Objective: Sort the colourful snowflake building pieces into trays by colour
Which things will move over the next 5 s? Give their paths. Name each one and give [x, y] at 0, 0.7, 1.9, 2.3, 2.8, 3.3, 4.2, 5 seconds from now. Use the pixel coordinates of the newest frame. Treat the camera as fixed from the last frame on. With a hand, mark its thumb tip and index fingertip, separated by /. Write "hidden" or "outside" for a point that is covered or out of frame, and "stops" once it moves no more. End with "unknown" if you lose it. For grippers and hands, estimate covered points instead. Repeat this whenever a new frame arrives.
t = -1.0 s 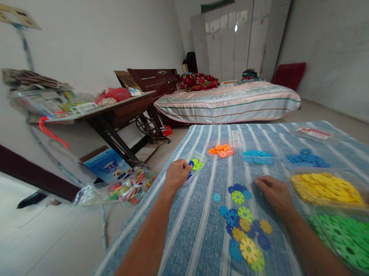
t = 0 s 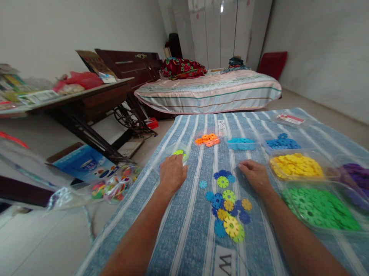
clear tray of dark blue and lime pieces: [178, 159] [193, 165] stops
light blue snowflake piece: [231, 179] [231, 179] hidden hidden [191, 163] [224, 141] hidden hidden
left hand: [186, 166]/[183, 158] [198, 173]/[203, 169] [220, 171]/[221, 172] [185, 166]/[188, 167] [187, 162]/[191, 164] [219, 142]/[223, 140] [216, 174]/[220, 175] [216, 174]/[220, 174]

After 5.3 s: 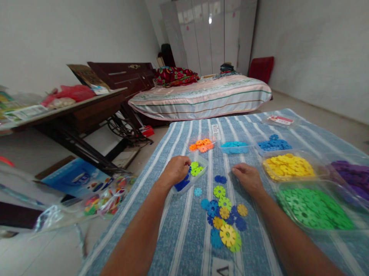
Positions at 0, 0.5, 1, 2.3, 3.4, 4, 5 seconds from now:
small lime snowflake piece: [220, 192] [220, 192] [220, 192] [220, 192] [223, 196] [196, 165] hidden
left hand: [187, 168]/[192, 169] [183, 171]/[186, 171] [225, 179]/[221, 177] [183, 171]/[184, 171] [226, 201]/[221, 196] [195, 163]/[193, 165] [225, 217]/[223, 213]

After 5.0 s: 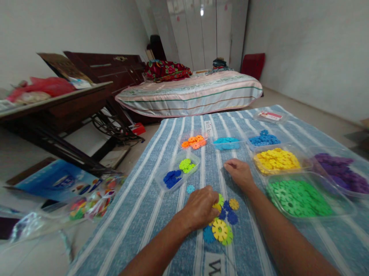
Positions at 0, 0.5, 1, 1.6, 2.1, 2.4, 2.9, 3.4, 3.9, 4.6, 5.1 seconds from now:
small lime snowflake piece: [219, 200] [219, 200] [219, 200] [219, 200] [219, 200] [219, 200] [218, 198] [189, 163] hidden hidden hidden
small yellow snowflake piece: [217, 208] [241, 182] hidden hidden hidden hidden hidden hidden hidden hidden hidden
large yellow snowflake piece: [220, 229] [220, 229] [220, 229] [220, 229] [220, 229] [220, 229] [220, 229] [220, 229] [220, 229] [221, 231] [226, 213]
left hand: [217, 213]/[215, 210] [242, 179]/[241, 182] [234, 187]/[235, 190] [234, 206]/[233, 203] [260, 166]/[263, 163] [237, 176]/[241, 178] [218, 204]/[217, 196] [189, 162]/[190, 163] [185, 159]/[187, 157] [222, 240]/[218, 231] [227, 209]/[227, 213]

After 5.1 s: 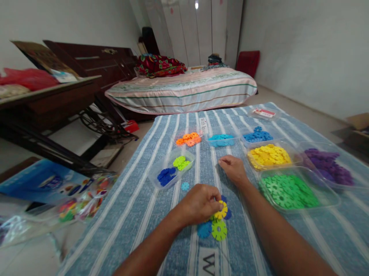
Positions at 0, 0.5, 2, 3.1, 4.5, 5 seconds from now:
left hand: [221, 205]/[221, 209] [233, 168]/[236, 171] [237, 159]/[239, 156] [199, 202]/[196, 203] [205, 234]/[205, 227] [198, 221]/[201, 225]

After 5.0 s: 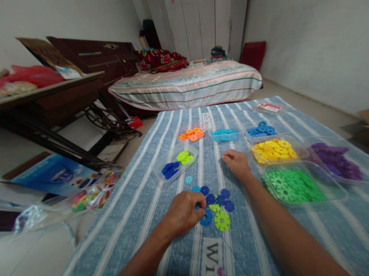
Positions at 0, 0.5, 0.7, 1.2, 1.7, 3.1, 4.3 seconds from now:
large blue snowflake piece: [206, 217] [206, 211] [208, 203] hidden hidden hidden hidden
light blue snowflake piece: [189, 180] [189, 180] [189, 180] hidden hidden [219, 120] hidden
left hand: [201, 212]/[204, 215] [201, 212]/[210, 210] [204, 204]/[207, 202] [243, 127]/[240, 123] [196, 179]/[196, 182] [217, 126]/[216, 124] [200, 184]/[198, 185]

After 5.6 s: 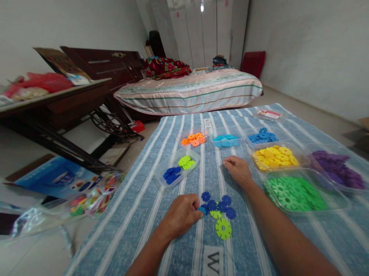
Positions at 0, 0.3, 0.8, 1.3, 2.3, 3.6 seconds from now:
light blue snowflake piece: [202, 211] [204, 199] [233, 133] hidden hidden hidden
left hand: [199, 215]/[196, 215] [206, 201]/[199, 202] [219, 160]/[218, 156] [203, 220]/[208, 198] [170, 172]/[174, 175] [211, 209]/[212, 206]

